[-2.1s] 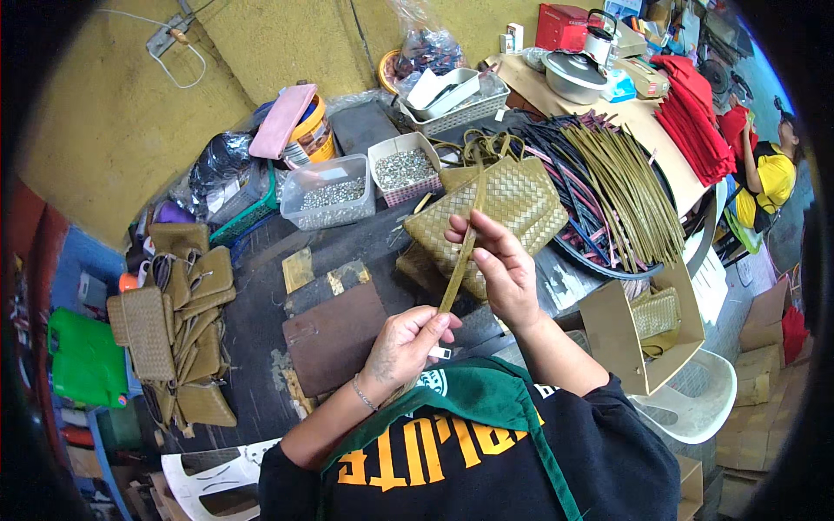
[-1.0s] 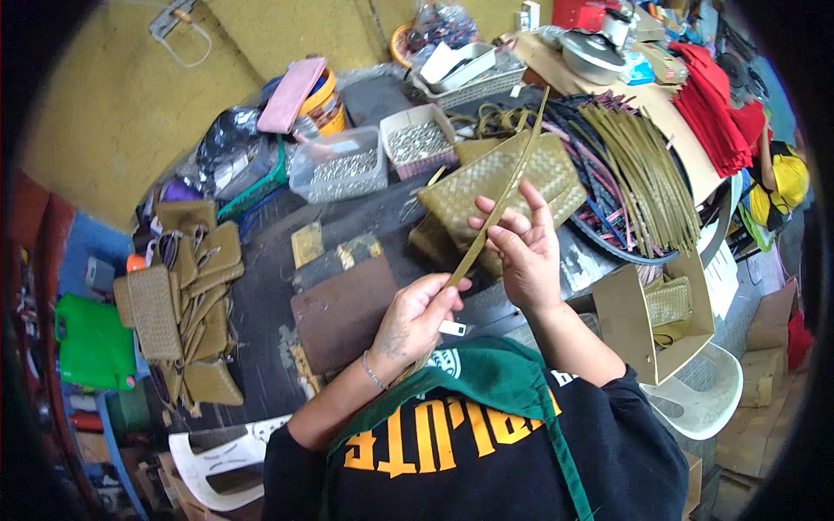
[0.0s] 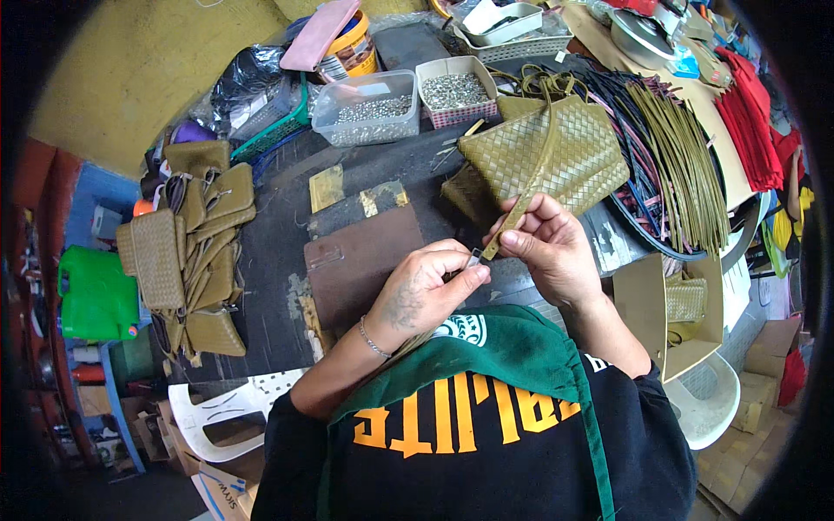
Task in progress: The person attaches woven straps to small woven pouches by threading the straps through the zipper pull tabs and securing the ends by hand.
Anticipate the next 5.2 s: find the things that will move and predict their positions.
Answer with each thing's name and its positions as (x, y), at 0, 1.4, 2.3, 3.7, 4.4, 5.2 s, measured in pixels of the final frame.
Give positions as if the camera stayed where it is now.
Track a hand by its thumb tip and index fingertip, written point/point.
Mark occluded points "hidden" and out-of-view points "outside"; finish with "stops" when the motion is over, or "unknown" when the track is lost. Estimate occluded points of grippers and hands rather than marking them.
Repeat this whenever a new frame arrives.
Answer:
olive woven strap: (543, 156) (375, 177) (394, 180) (488, 213) (601, 193) (621, 272)
olive woven zipper pouch: (414, 343) (378, 337) (383, 341) hidden hidden hidden
left hand: (481, 271)/(481, 276) (388, 259)/(396, 251) (402, 243)/(409, 240) (470, 317)/(459, 311) (462, 299)/(458, 291) (442, 302)/(435, 290)
right hand: (508, 231)/(506, 202) (466, 115)/(466, 109) (454, 60)/(451, 60) (470, 216)/(461, 164) (482, 192)/(473, 183) (473, 286)/(480, 261)

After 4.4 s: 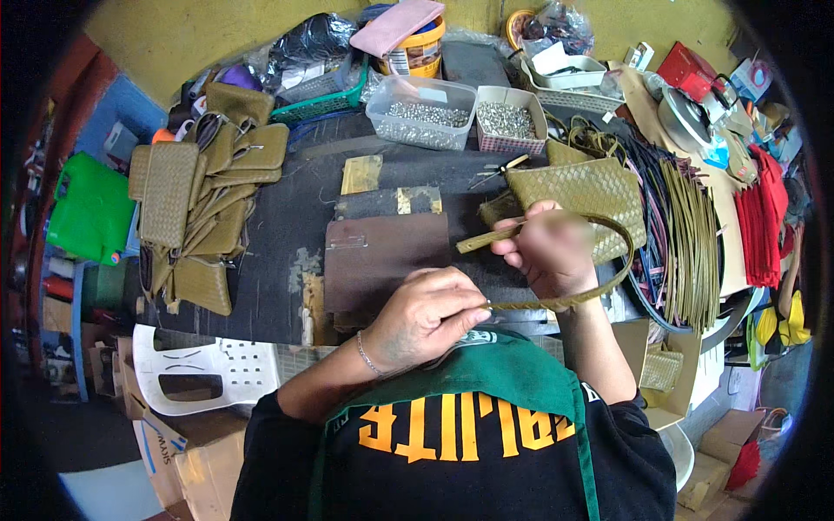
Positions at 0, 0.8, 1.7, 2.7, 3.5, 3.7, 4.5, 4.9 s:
olive woven strap: (629, 254) (629, 325) (623, 361) (622, 301) (570, 252) (594, 271) (621, 389) (625, 391)
olive woven zipper pouch: hidden hidden hidden (387, 264) (367, 252) (374, 249) (433, 288) (434, 286)
left hand: (486, 316)/(483, 308) (462, 315)/(459, 302) (461, 323)/(469, 303) (436, 308)/(439, 292) (412, 294)/(411, 272) (419, 291)/(424, 273) (462, 347)/(477, 334) (462, 345)/(475, 333)
right hand: (528, 224)/(521, 214) (498, 307)/(510, 286) (481, 327)/(508, 283) (461, 117)/(466, 116) (442, 122)/(443, 123) (428, 99)/(430, 101) (495, 348)/(493, 336) (494, 342)/(495, 332)

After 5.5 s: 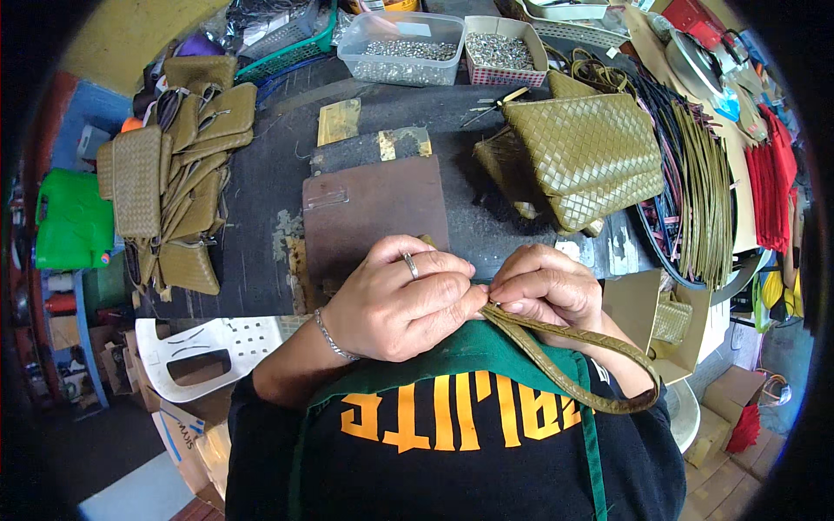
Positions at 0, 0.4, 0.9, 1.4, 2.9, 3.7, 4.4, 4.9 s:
olive woven strap: (649, 386) (679, 258) (678, 198) (637, 152) (626, 166) hidden (624, 81) hidden
olive woven zipper pouch: (426, 244) hidden hidden hidden hidden (555, 323) (574, 159) (597, 155)
left hand: (465, 312)/(476, 292) (464, 299)/(467, 258) (486, 296)/(489, 225) (486, 282)/(473, 280) (466, 271)/(455, 264) (442, 374)/(502, 276) (554, 206)/(561, 166) (221, 164)/(206, 151)
right hand: (498, 312)/(499, 294) (477, 288)/(487, 263) (479, 272)/(481, 248) (515, 260)/(507, 211) (476, 264)/(468, 247) (709, 245)/(687, 228) (609, 79)/(620, 97) (710, 164)/(710, 166)

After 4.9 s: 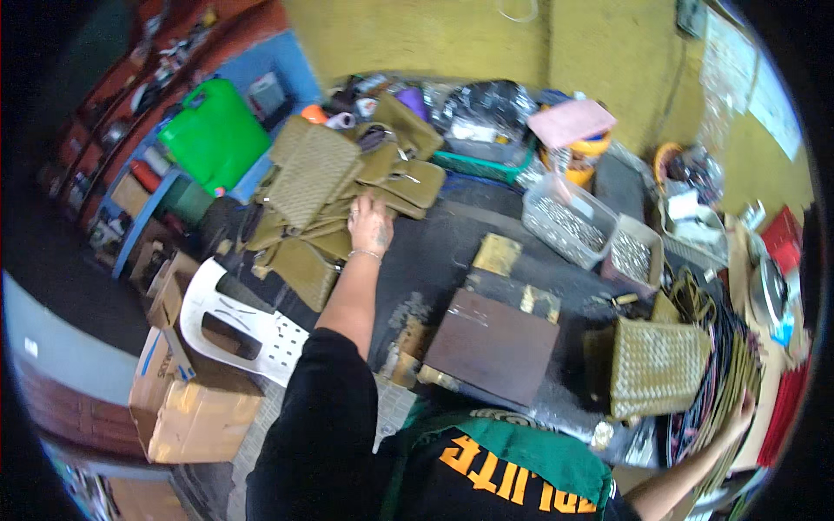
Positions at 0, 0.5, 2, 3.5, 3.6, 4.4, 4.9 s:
olive woven zipper pouch: (313, 173) (319, 166) (577, 383) (481, 418) (484, 411) (538, 390) (531, 402)
left hand: (393, 216)/(387, 198) (321, 187)/(297, 174) (568, 376)/(573, 335) (416, 394)/(463, 379) (516, 357)/(544, 350) (588, 348)/(593, 359) (590, 370)/(592, 378)
right hand: (744, 391)/(744, 392) (738, 418)/(734, 425) (590, 344)/(596, 312) (576, 360)/(576, 341) (562, 367)/(563, 351) (696, 438)/(703, 444) (715, 400)/(717, 382)

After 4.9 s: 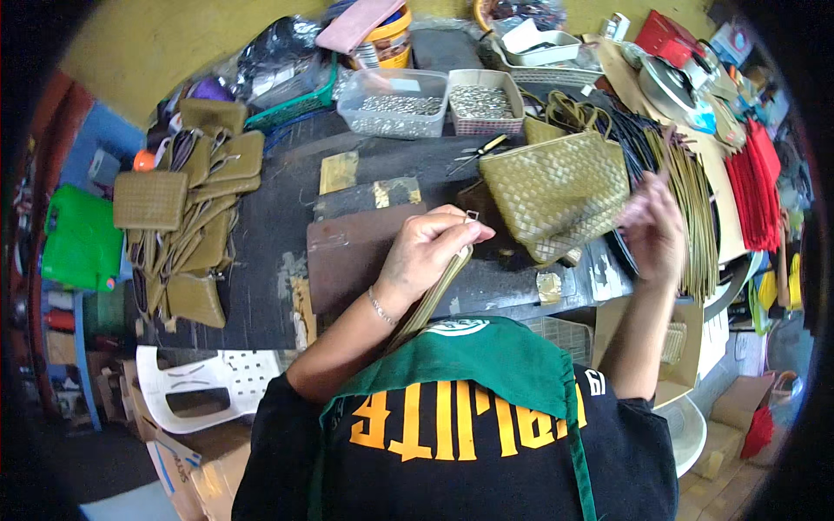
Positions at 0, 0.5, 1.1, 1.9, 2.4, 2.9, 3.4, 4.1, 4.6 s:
olive woven zipper pouch: (433, 297) (432, 299) (421, 304) (434, 294) (456, 298) (433, 295) (433, 295) (437, 294) (439, 283)
pink strap: (662, 169) (571, 160) (793, 233) (636, 173) stops
olive woven strap: hidden hidden hidden hidden (534, 229) (468, 238) (475, 236) (540, 207) (583, 162)
left hand: (472, 229)/(483, 236) (475, 242)/(480, 242) (453, 256)/(460, 251) (457, 255)/(466, 252) (485, 250)/(493, 211) (425, 212)/(437, 195) (414, 205)/(433, 192) (426, 206)/(454, 204) (449, 294)/(466, 258)
right hand: (654, 193)/(645, 174) (530, 175)/(519, 163) (770, 228)/(783, 221) (659, 235)/(668, 242) (580, 253)/(572, 244) (566, 297)/(565, 291) (569, 295)/(570, 299) (610, 297)/(596, 294) (573, 171)/(564, 171)

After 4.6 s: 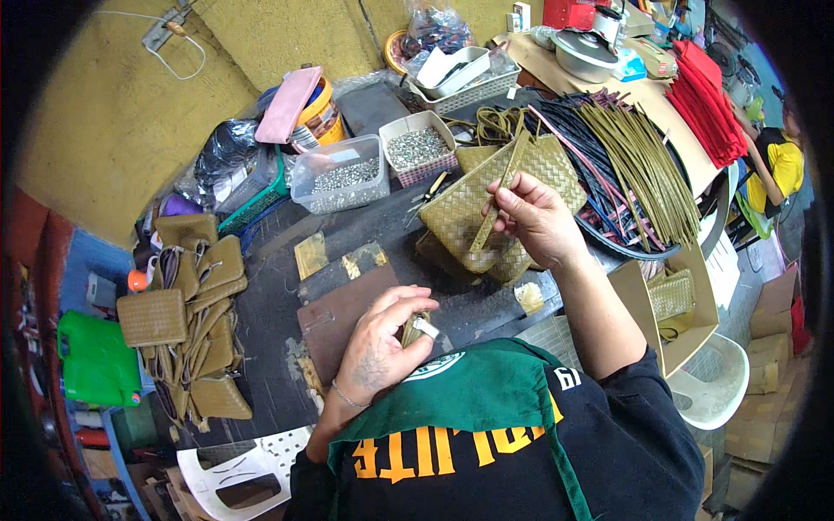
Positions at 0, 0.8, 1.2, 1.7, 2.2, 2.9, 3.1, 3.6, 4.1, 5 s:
olive woven zipper pouch: (414, 332) (422, 330) (424, 331) (424, 334) (436, 333) (413, 326) (415, 326) (418, 327) (422, 320) (378, 362)
olive woven strap: (508, 176) (520, 184) (504, 201) (503, 210) (504, 221) (506, 197) (534, 184) (481, 211) (494, 202) (370, 241)
left hand: (426, 338)/(431, 303) (453, 326)/(449, 312) (458, 325)/(456, 309) (455, 326)/(453, 309) (442, 312)/(458, 310) (441, 310)/(445, 307) (442, 313)/(446, 307) (442, 315)/(445, 309) (448, 312)/(442, 306) (383, 303)/(385, 304)
right hand: (501, 189)/(495, 191) (529, 191)/(509, 175) (543, 269)/(524, 276) (529, 280)/(507, 277) (522, 284)/(504, 274) (486, 237)/(488, 217) (514, 221)/(514, 200) (458, 274)/(463, 251) (457, 276)/(463, 249) (430, 155)/(432, 149)

